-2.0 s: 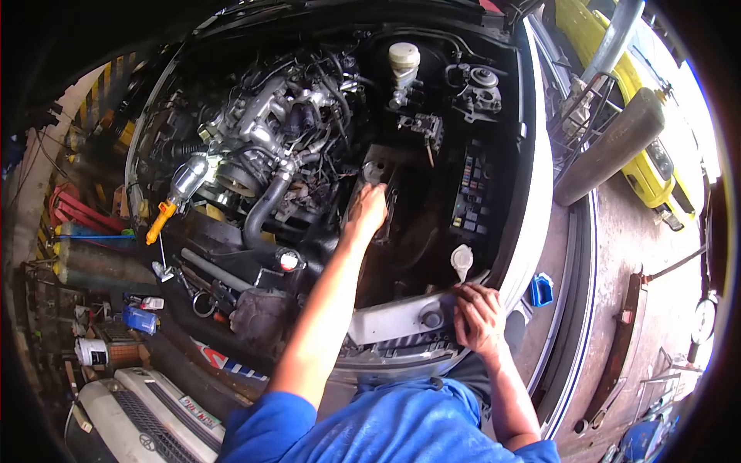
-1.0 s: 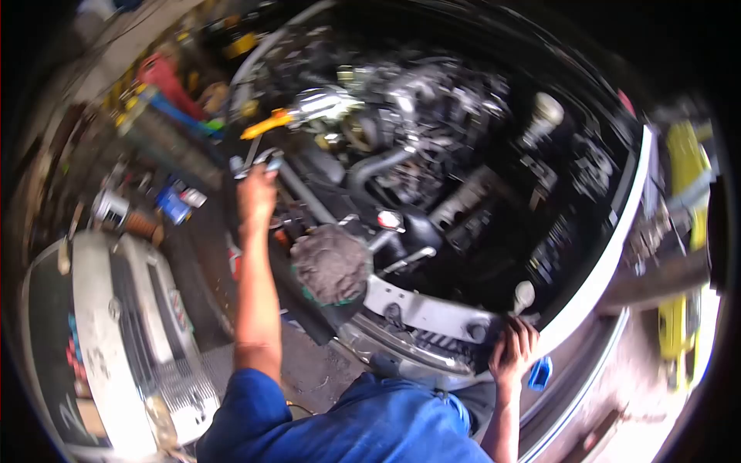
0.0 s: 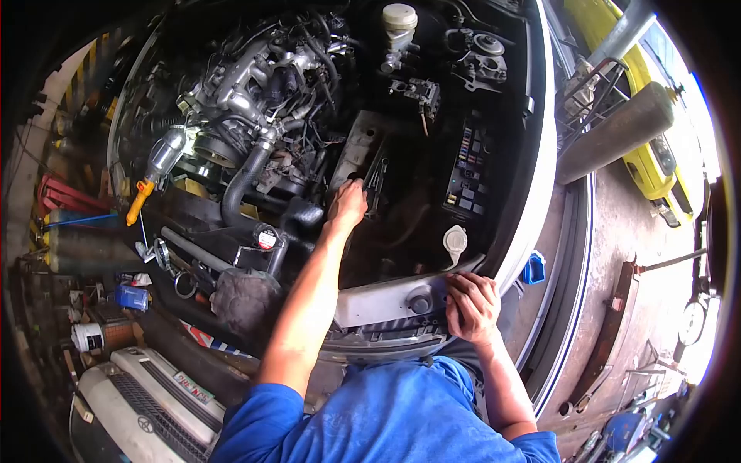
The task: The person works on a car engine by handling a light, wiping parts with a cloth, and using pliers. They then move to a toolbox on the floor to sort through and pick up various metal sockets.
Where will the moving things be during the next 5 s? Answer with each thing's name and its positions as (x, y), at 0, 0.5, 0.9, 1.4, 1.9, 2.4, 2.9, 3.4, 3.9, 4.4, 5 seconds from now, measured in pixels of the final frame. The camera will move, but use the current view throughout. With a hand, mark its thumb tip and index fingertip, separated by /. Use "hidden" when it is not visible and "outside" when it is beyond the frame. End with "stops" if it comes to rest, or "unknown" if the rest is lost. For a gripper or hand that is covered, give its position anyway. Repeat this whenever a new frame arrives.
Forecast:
black rectangular parts tray: (375, 185) (368, 165) (202, 243) (149, 257) stops
dark blue-gray cloth: (284, 83) (284, 83) (284, 83) (284, 83) (284, 83) (284, 83) (282, 77) (241, 148) (409, 278) (438, 308) (385, 397)
left hand: (364, 192)/(359, 185) (336, 188)/(334, 187) (186, 281)/(187, 276) (152, 279)/(157, 278) (141, 267)/(145, 269) (126, 208)/(129, 199) (274, 91)/(267, 91) (213, 132)/(210, 135) (377, 287)/(381, 284) (380, 382)/(373, 368) (352, 377)/(346, 376)
right hand: (451, 297)/(450, 286) (452, 298)/(449, 289) (448, 300)/(447, 287) (450, 298)/(448, 286) (451, 297)/(449, 287) (452, 298)/(450, 287) (452, 299)/(454, 289) (452, 301)/(455, 292) (447, 311)/(454, 287) (447, 331)/(443, 312) (379, 406)/(384, 390)

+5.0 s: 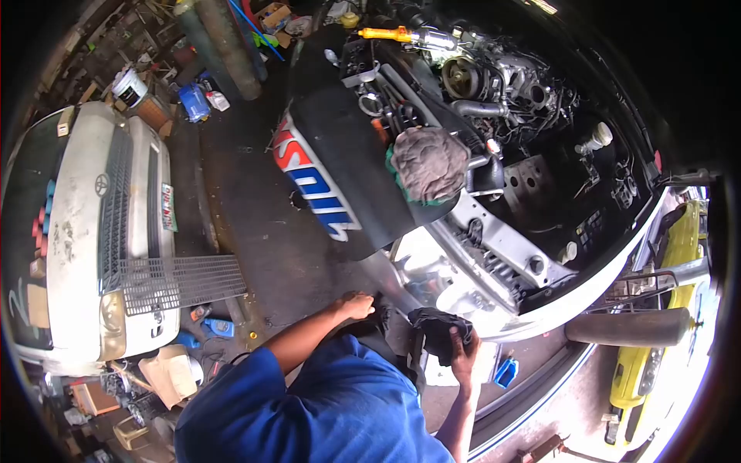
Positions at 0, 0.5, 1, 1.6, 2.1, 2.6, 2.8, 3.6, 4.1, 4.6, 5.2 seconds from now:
dark blue-gray cloth: (440, 331) (430, 442) (363, 356) (281, 223) (299, 258) (292, 253) (288, 256) (288, 252) (279, 254) (264, 197) (278, 144)
small shiny gray scrap piece: hidden hidden (315, 364) (315, 364) (315, 364) (305, 359) (269, 362) (220, 363) hidden hidden hidden
left hand: (374, 311)/(365, 307) (330, 299)/(326, 299) (217, 276)/(221, 277) (221, 327)/(227, 331) (277, 345)/(280, 354) (272, 354)/(275, 362) (245, 357)/(249, 365) (225, 350)/(223, 359) (273, 281)/(277, 284) (232, 220)/(234, 230) (218, 153)/(208, 160)
right hand: (453, 327)/(455, 320) (435, 443)/(437, 442) (403, 348)/(409, 349) (264, 212)/(275, 211) (290, 251)/(287, 249) (280, 254)/(280, 250) (275, 257)/(275, 253) (276, 256)/(277, 249) (274, 251)/(279, 247) (263, 190)/(270, 194) (281, 137)/(285, 145)

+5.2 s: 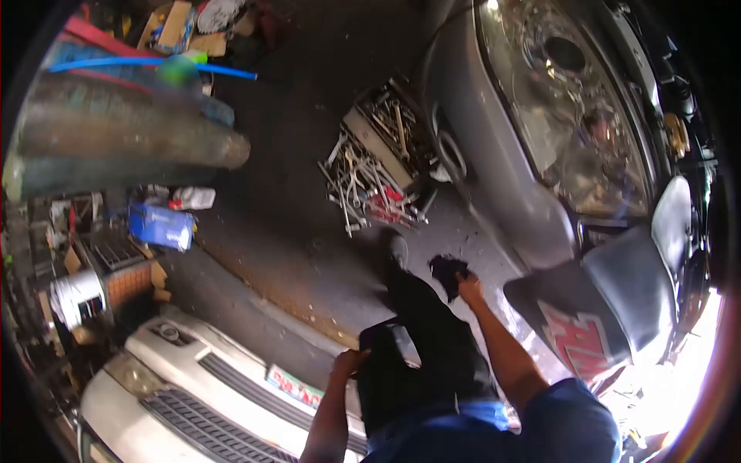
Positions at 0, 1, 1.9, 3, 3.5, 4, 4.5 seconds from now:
dark blue-gray cloth: (447, 275) (419, 183) (398, 225) (347, 246) (349, 246) stops
open metal toolbox: (391, 133) (393, 136) (383, 162) stops
handful of metal sockets: hidden hidden hidden (414, 187) (408, 181) (402, 174) hidden
left hand: (370, 352)/(354, 360) (372, 136)/(375, 124) (356, 170)/(354, 162) (418, 185)/(420, 181) (414, 191)/(410, 184) (410, 172)/(412, 177) (407, 193)/(404, 185)
right hand: (455, 271)/(460, 272) (431, 170)/(437, 175) (406, 204)/(408, 211) (354, 249)/(353, 245) stops

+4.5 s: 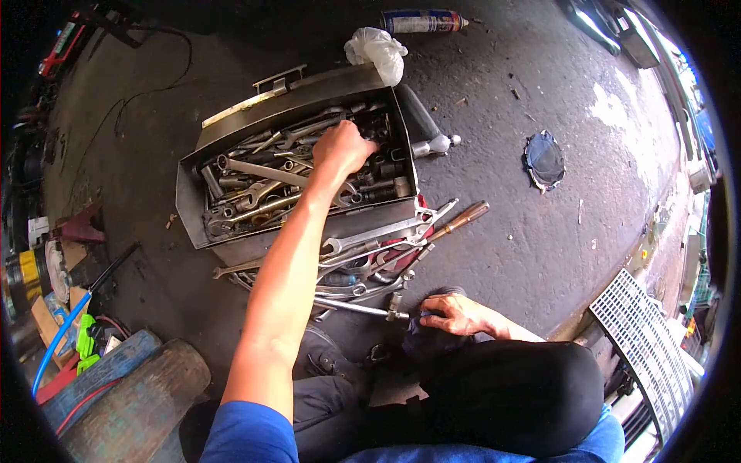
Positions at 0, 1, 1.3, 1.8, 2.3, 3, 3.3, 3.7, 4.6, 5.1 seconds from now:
handful of metal sockets: hidden hidden (477, 258) (475, 263) (468, 263) (471, 284) (463, 274) (460, 285) (454, 287) (462, 282)
left hand: (376, 143)/(356, 143) (498, 270)/(491, 234) (430, 176)/(422, 177) (371, 138)/(367, 123) (374, 143)/(363, 130) (467, 283)/(466, 261) (377, 143)/(375, 132) (374, 147)/(372, 129) (359, 138)/(358, 127) (363, 144)/(361, 130)
right hand: (425, 324)/(422, 314) (492, 225)/(464, 226) (480, 229)/(471, 248) (478, 232)/(467, 251) (470, 232)/(457, 250) (463, 246)/(451, 260) (459, 242)/(448, 264) (457, 253)/(443, 273) (451, 262)/(438, 276) (462, 257)/(448, 270)

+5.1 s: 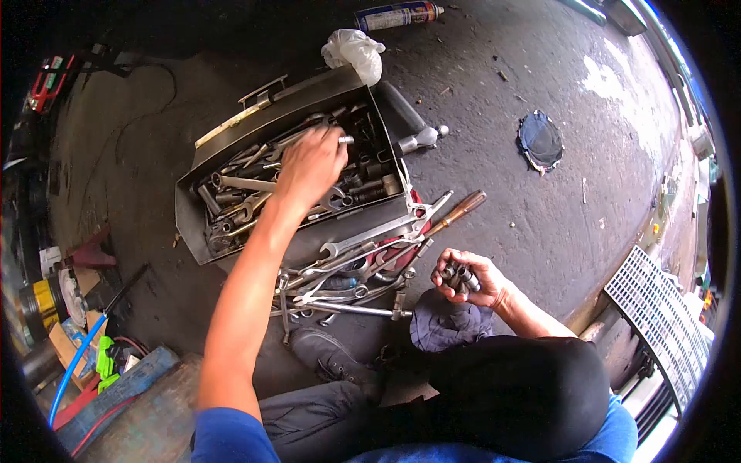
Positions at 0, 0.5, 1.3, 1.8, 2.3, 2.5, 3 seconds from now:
left hand: (344, 147)/(341, 133) (432, 256)/(431, 244) (346, 141)/(344, 134) (349, 157)/(344, 150) (433, 269)/(430, 256) (442, 273)/(436, 254) (365, 139)/(357, 139)

